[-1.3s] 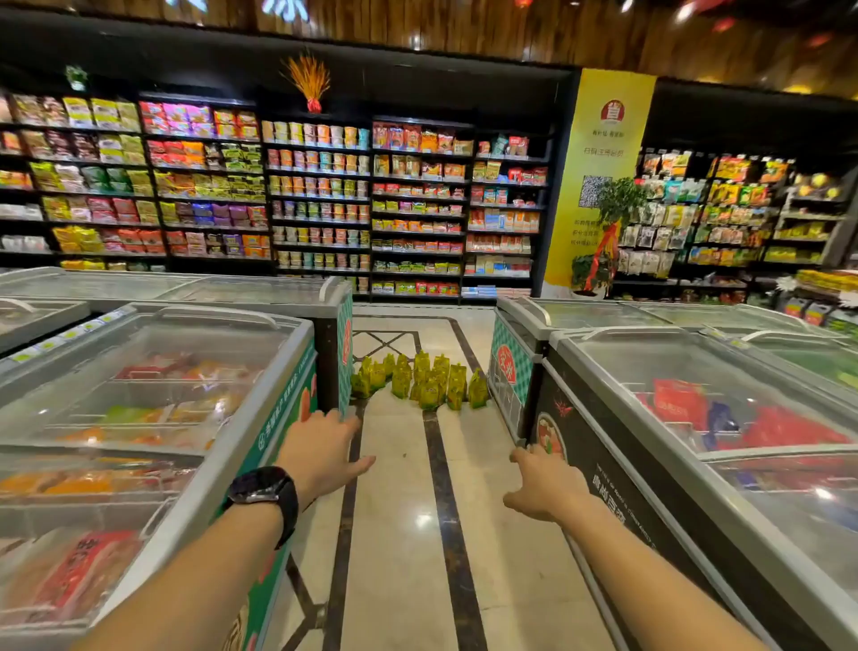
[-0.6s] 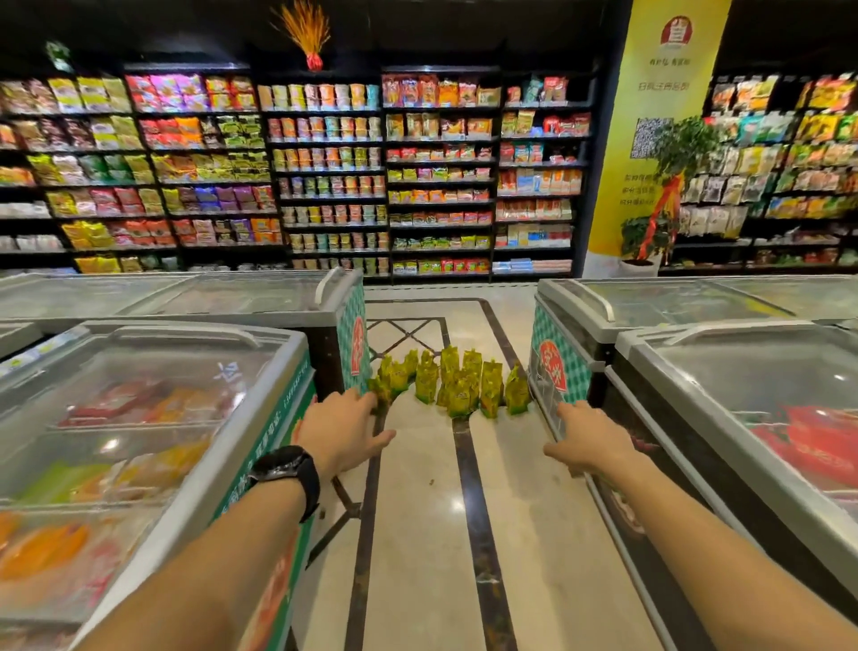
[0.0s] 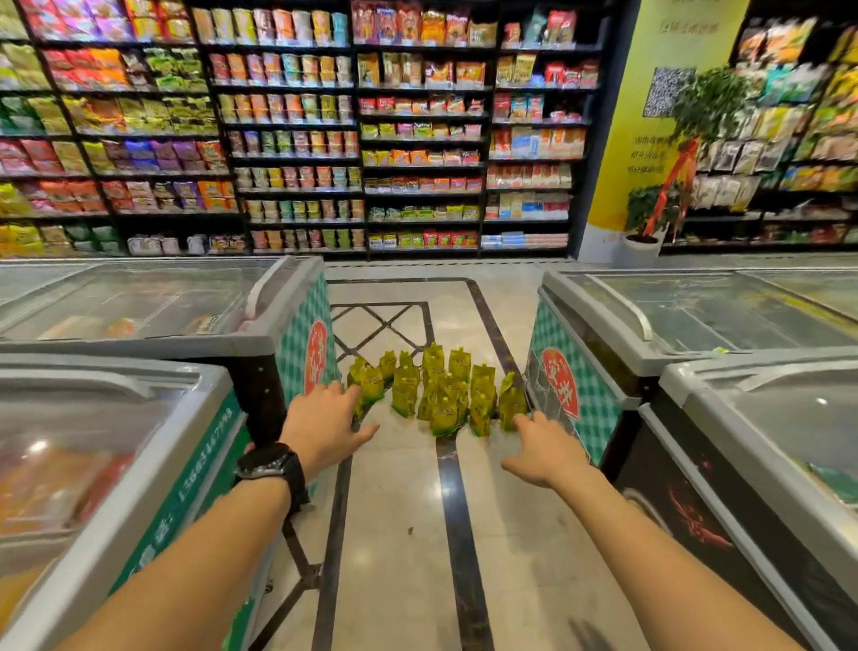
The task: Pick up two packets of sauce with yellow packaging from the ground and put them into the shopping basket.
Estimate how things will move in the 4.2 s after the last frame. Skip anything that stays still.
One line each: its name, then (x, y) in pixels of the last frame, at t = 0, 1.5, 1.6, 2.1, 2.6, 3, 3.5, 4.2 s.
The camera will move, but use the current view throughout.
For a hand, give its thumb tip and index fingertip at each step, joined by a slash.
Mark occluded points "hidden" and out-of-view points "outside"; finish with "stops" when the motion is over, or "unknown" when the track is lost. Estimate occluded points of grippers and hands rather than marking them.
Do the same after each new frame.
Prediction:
left hand: (381, 422)/(357, 395) (394, 346)/(388, 340) (397, 363)/(388, 358) (410, 382)/(398, 377) (402, 393)/(392, 385) (394, 398)/(399, 393) (394, 412)/(394, 406) (396, 406)/(398, 398)
right hand: (500, 459)/(513, 424) (434, 363)/(440, 361) (434, 375)/(438, 370) (445, 408)/(445, 406) (440, 408)/(445, 410) (441, 411)/(441, 407) (441, 416)/(443, 409) (443, 411)/(435, 411)

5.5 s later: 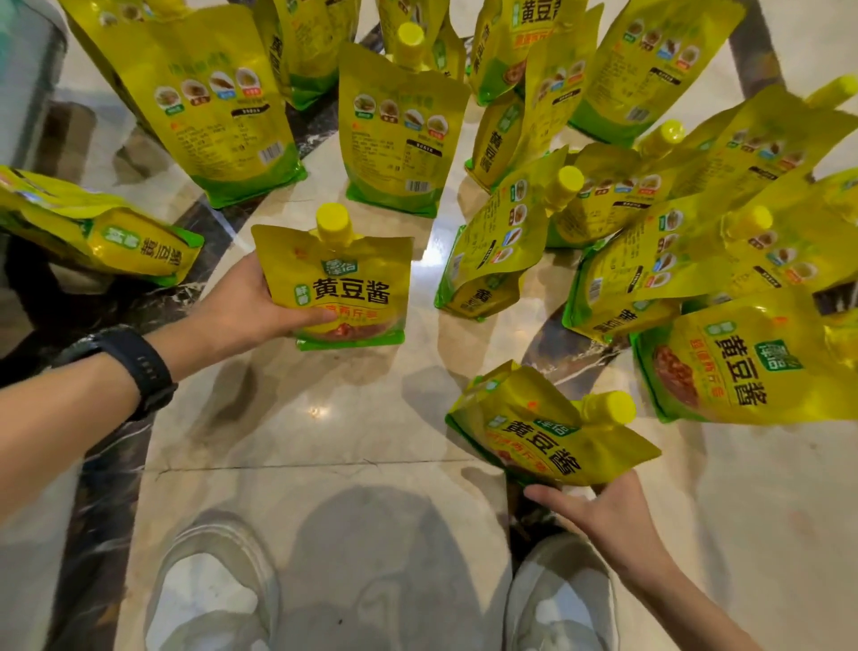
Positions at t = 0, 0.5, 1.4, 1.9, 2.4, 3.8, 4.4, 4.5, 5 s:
yellow soybean paste spout pouch: (338, 286) (350, 292) (372, 399) (371, 375) (371, 377) hidden hidden hidden hidden
yellow soybean paste spout pouch: (550, 430) (528, 388) (488, 437) (485, 420) (486, 421) hidden hidden hidden hidden
left hand: (334, 317)/(331, 262) (343, 313)/(337, 262) (380, 411)/(360, 359) (371, 380)/(345, 344) (383, 387)/(344, 340) unknown
right hand: (523, 495)/(544, 437) (531, 424)/(530, 378) (486, 448)/(483, 419) (484, 428)/(479, 403) (484, 430)/(479, 401) unknown

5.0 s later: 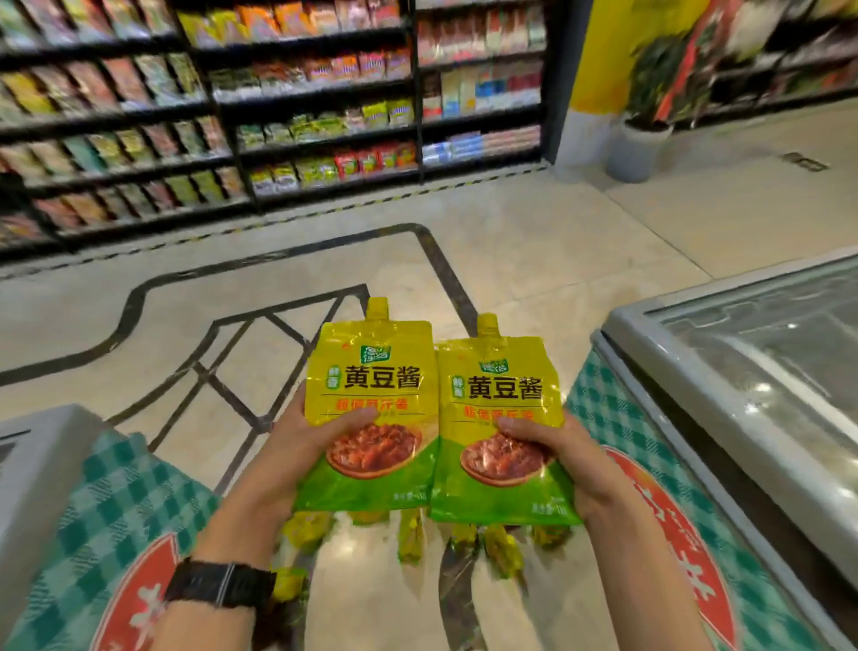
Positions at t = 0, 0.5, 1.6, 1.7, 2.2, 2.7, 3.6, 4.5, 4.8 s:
yellow soybean paste spout pouch: (371, 413) (488, 375) hidden hidden hidden hidden hidden hidden hidden
yellow soybean paste spout pouch: (500, 428) (607, 454) hidden hidden hidden hidden hidden hidden hidden
left hand: (376, 424)/(353, 377) (488, 368)/(488, 332) unknown
right hand: (490, 442)/(492, 400) (590, 446)/(607, 425) unknown

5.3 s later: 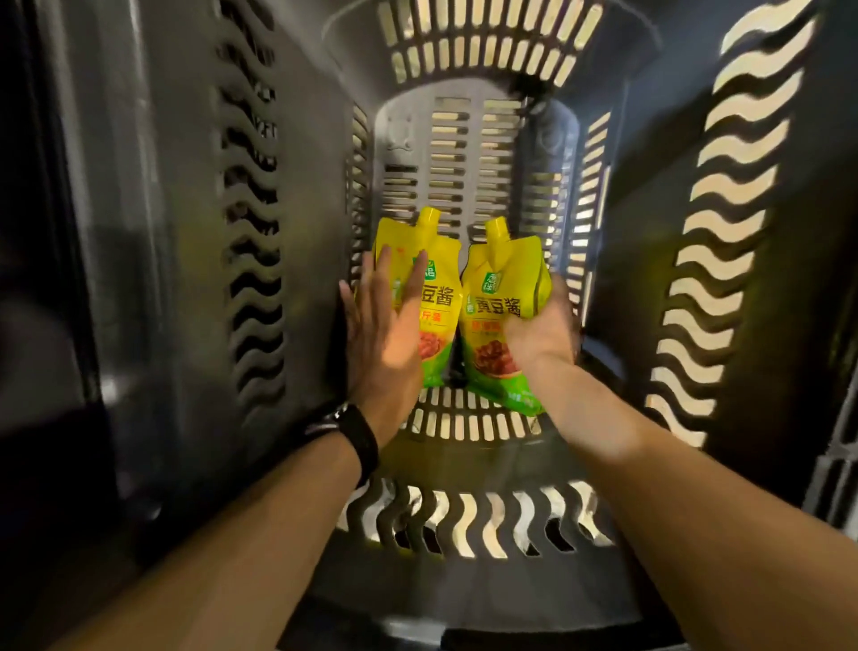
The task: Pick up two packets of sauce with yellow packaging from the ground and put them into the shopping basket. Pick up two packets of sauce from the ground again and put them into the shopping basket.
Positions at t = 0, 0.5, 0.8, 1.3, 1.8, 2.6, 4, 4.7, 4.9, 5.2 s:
yellow soybean paste spout pouch: (420, 302) (417, 303) (415, 301) (427, 358) (423, 365) (456, 417) hidden hidden hidden hidden
yellow soybean paste spout pouch: (503, 322) (506, 319) (509, 311) (524, 360) (518, 368) (591, 423) hidden hidden hidden hidden
left hand: (408, 331)/(415, 243) (441, 313)/(423, 249) (454, 278)/(454, 232) (456, 337)/(458, 296) (461, 365)/(460, 320) (509, 387)/(499, 252) unknown
right hand: (511, 322)/(544, 276) (519, 314)/(551, 227) (493, 278)/(519, 217) (495, 339)/(499, 287) (493, 355)/(506, 309) (572, 406)/(633, 266) unknown

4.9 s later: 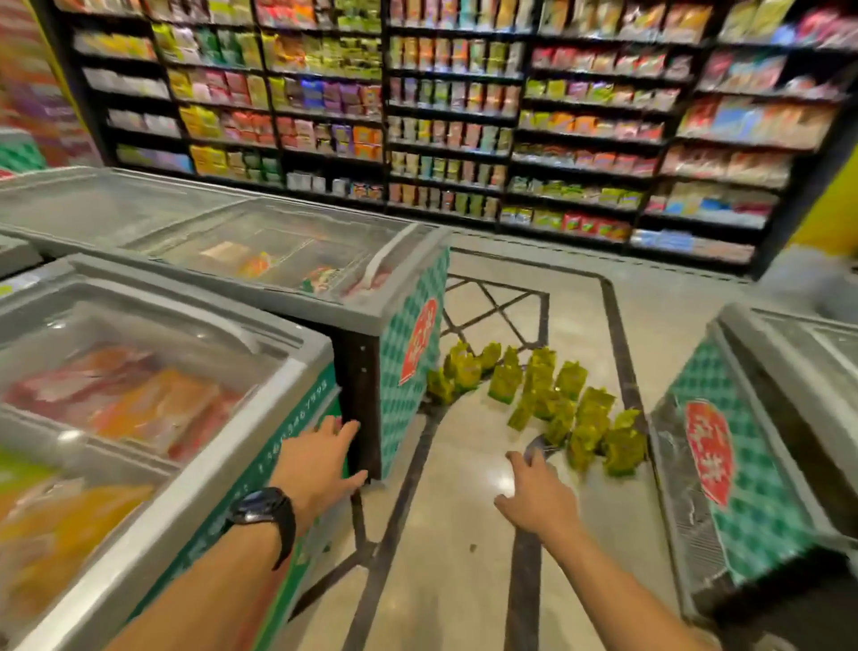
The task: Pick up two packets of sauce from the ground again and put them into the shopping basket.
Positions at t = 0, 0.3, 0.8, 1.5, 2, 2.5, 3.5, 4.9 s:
left hand: (372, 467)/(361, 413) (449, 410)/(445, 371) (496, 331)/(489, 310) (480, 308)/(479, 296) (465, 368)/(463, 358) (449, 384)/(448, 381) (456, 371)/(459, 371) (459, 384)/(458, 380)
right hand: (492, 494)/(508, 450) (532, 454)/(553, 425) (549, 359)/(562, 348) (524, 315)/(531, 310) (514, 364)/(517, 356) (507, 376)/(507, 371) (503, 376)/(504, 371) (495, 378)/(496, 375)

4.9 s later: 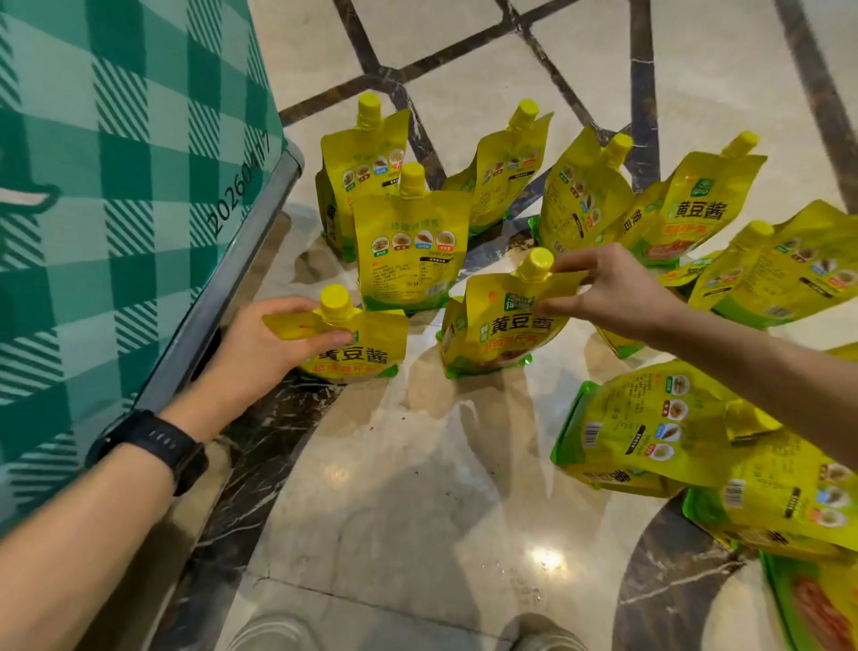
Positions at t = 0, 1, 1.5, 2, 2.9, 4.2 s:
yellow soybean paste spout pouch: (341, 344) (342, 356) (338, 350) (342, 330) (353, 381) (367, 412)
yellow soybean paste spout pouch: (507, 321) (499, 345) (478, 339) (483, 338) (471, 395) (484, 410)
left hand: (345, 342)/(344, 318) (338, 388)/(340, 335) (344, 359)/(338, 325) (345, 337)/(331, 310) (364, 405)/(338, 378) (378, 424)/(352, 394)
right hand: (528, 304)/(529, 286) (509, 411)/(498, 352) (480, 371)/(484, 331) (472, 360)/(493, 322) (464, 395)/(470, 371) (482, 417)/(476, 393)

